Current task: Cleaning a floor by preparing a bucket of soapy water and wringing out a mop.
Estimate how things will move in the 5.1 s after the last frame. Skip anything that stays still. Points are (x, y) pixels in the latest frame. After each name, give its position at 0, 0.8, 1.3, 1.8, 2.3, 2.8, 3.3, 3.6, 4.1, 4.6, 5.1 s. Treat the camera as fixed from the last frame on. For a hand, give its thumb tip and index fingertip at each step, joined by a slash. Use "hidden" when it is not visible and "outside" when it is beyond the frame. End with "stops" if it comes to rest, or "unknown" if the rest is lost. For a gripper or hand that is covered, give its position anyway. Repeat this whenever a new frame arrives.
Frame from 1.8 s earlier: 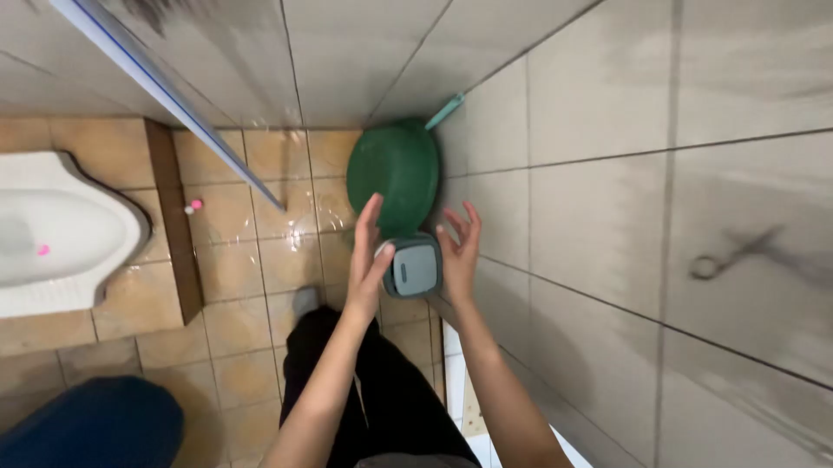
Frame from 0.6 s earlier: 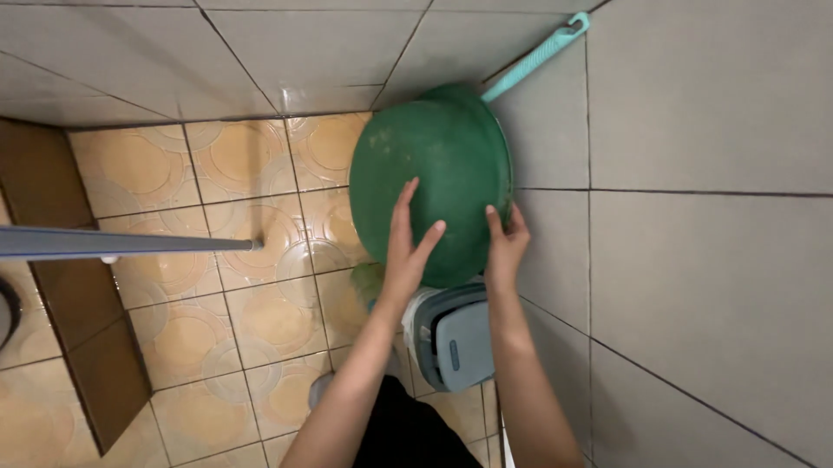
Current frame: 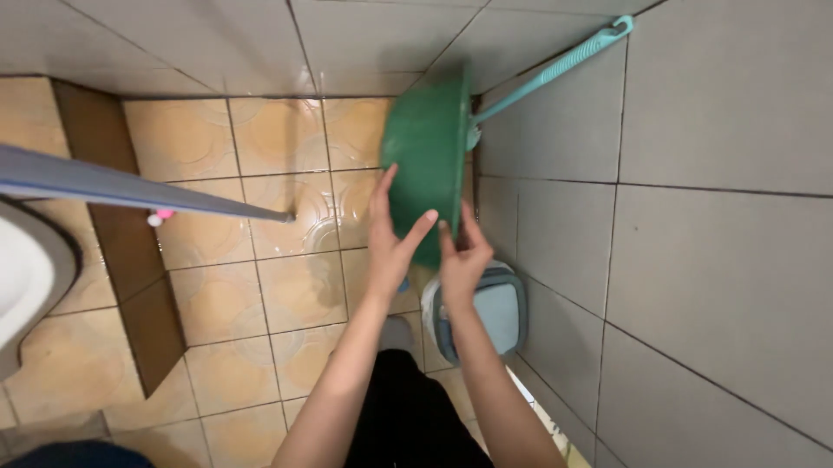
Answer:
green plastic basin: (428, 162) (427, 202) (382, 334) (265, 391) (249, 360) (253, 352) (260, 350) (270, 352) stops
left hand: (433, 214)/(392, 167) (325, 301)/(325, 274) (271, 406)/(277, 379) outside (195, 448)/(177, 439) (203, 432)/(188, 423) (204, 433)/(191, 420) (175, 459)/(163, 440) outside outside unknown
right hand: (442, 225)/(461, 200) (471, 325)/(486, 299) (508, 286)/(518, 258) (376, 316)/(374, 293) (311, 292)/(310, 281) (300, 289)/(300, 282) (299, 296)/(302, 283) (243, 350)/(243, 325) outside outside unknown

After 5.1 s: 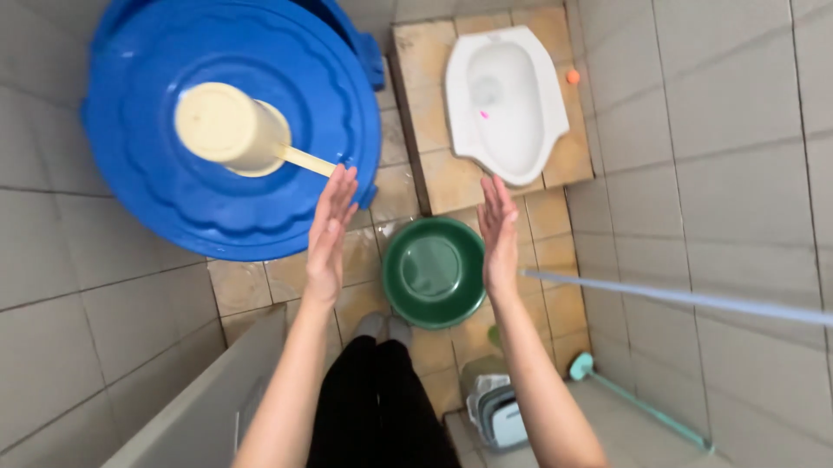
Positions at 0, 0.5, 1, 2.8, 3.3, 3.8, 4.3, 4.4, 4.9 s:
cream plastic water dipper: (234, 130) (234, 130) (234, 130) (309, 86) (338, 96) (267, 148) (313, 166) (336, 166) (441, 243)
large round blue barrel lid: (237, 133) (237, 133) (237, 133) hidden hidden outside (131, 292) (172, 300) (300, 319)
left hand: (334, 218)/(337, 168) (180, 223)/(184, 178) (136, 204)/(138, 174) unknown
right hand: (516, 212)/(499, 177) (358, 171)/(352, 147) (274, 157)/(287, 125) (295, 148)/(306, 139) (319, 140)/(333, 148) (281, 168)/(279, 191) (320, 211)/(307, 233) (341, 217)/(327, 239) (438, 297)/(427, 308)

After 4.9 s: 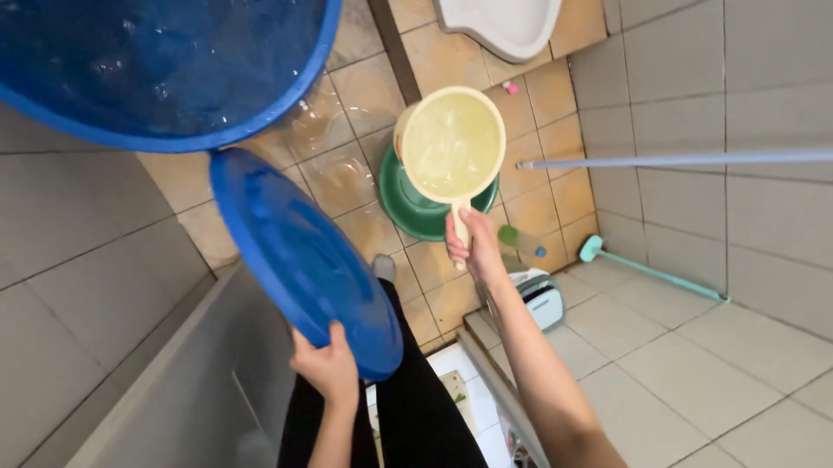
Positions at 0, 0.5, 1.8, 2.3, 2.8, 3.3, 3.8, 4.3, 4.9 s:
cream plastic water dipper: (452, 144) (502, 186) (513, 196) (512, 178) (526, 134) (336, 37) (254, 21) (200, 52) (443, 106)
large round blue barrel lid: (307, 265) (384, 155) (414, 136) (408, 125) (402, 100) (350, 111) (366, 77) (370, 84) (385, 168)
left hand: (333, 321)/(312, 305) (385, 242)/(373, 224) (407, 199)/(403, 191) (404, 189)/(398, 180) (398, 172)/(391, 155) (370, 146)/(355, 128) (356, 143)/(351, 146) (363, 160)/(356, 142) (394, 177)/(387, 152)
right hand: (464, 209)/(452, 224) (492, 237)/(483, 246) (488, 231)/(491, 241) (493, 224)/(508, 210) (476, 191)/(479, 183) (333, 129)/(335, 91) (283, 76)/(286, 78) (272, 102)/(278, 117) (461, 202)/(455, 211)

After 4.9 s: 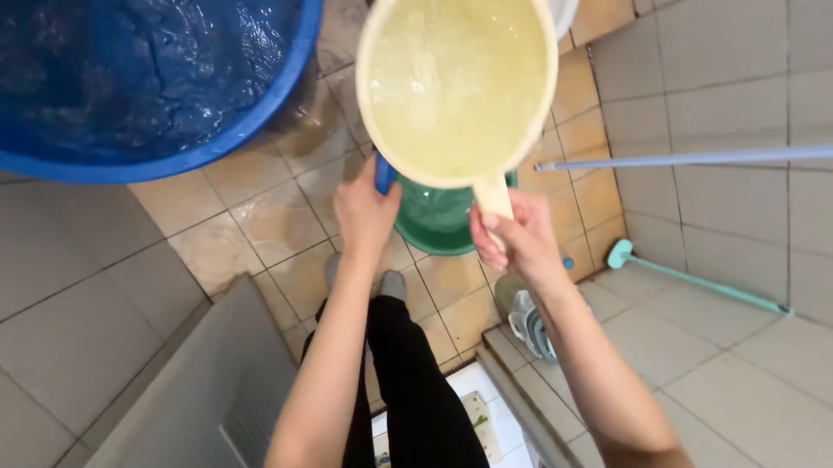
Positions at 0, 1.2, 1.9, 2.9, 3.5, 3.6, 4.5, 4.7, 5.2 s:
cream plastic water dipper: (456, 85) (548, 224) (578, 219) (271, 23) (202, 19) (185, 37) (491, 89) (578, 140) (566, 213)
large round blue barrel lid: (385, 173) (439, 117) (439, 119) (365, 80) (325, 86) (325, 85) (381, 153) (423, 117) (461, 132)
left hand: (396, 184)/(386, 152) (433, 187)/(426, 162) (431, 190)/(423, 167) (359, 181)/(349, 147) (327, 184)/(314, 154) (331, 181)/(319, 155) (394, 195)/(380, 160) (414, 194)/(405, 166) (448, 198)/(444, 169)
right hand: (485, 217)/(477, 228) (518, 274)/(520, 280) (548, 270)/(563, 258) (338, 111)/(348, 107) (239, 65)/(242, 65) (232, 87)/(238, 78) (492, 227)/(474, 226) (547, 257)/(532, 256) (539, 273)/(531, 277)

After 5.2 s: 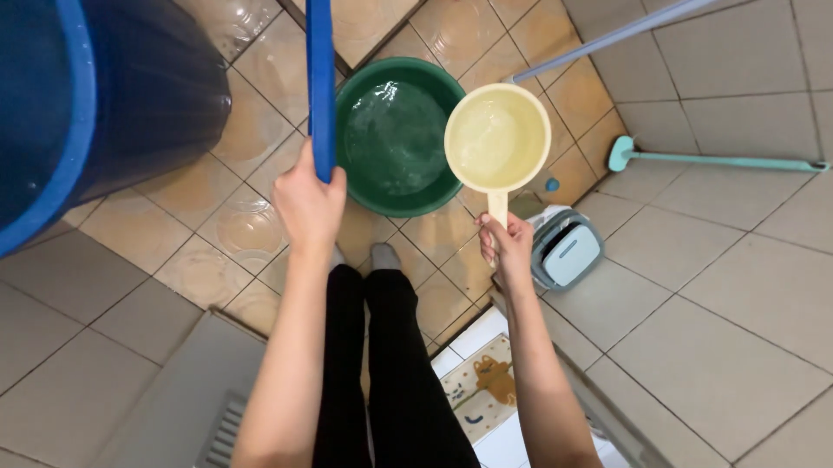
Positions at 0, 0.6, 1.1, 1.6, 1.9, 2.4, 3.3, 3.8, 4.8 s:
cream plastic water dipper: (497, 138) (494, 155) (529, 143) (508, 125) (459, 68) outside outside outside outside
large round blue barrel lid: (321, 85) (317, 86) (321, 85) (320, 73) (300, 110) (265, 156) (261, 138) (229, 129) (146, 113)
left hand: (338, 167)/(320, 136) (338, 171)/(318, 139) (335, 176)/(315, 144) (307, 176)/(288, 145) (249, 190)/(229, 156) (112, 239)/(80, 201) (46, 253)/(17, 217) outside outside
right hand: (484, 217)/(478, 224) (481, 218)/(486, 218) (505, 215)/(512, 219) (489, 201)/(485, 206) (444, 190)/(438, 196) (36, 83)/(62, 93) outside outside outside

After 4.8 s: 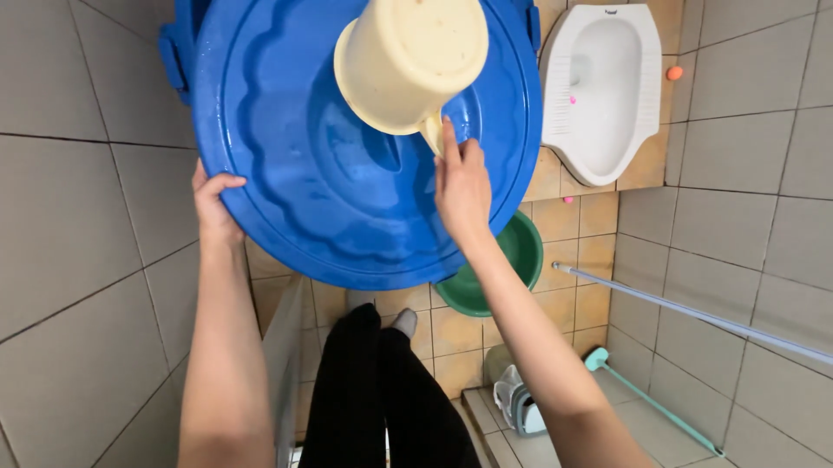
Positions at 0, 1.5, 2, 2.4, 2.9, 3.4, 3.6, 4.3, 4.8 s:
cream plastic water dipper: (411, 58) (374, 99) (348, 89) (348, 89) (348, 89) hidden hidden hidden hidden
large round blue barrel lid: (367, 130) (326, 79) (279, 66) (279, 66) (279, 66) (279, 66) hidden hidden hidden
left hand: (237, 181)/(227, 139) (227, 213)/(230, 200) (354, 259)/(363, 250) (561, 303)/(566, 260) (619, 344)/(619, 296) (578, 303)/(585, 270) (563, 295)/(573, 265) (528, 311)/(540, 291) (524, 322)/(535, 305)
right hand: (439, 162)/(447, 119) (425, 196)/(438, 156) (515, 271)/(515, 241) (641, 331)/(633, 289) (675, 380)/(677, 338) (608, 338)/(620, 317) (600, 331)/(615, 314) (549, 337)/(568, 337) (534, 343)/(542, 367)

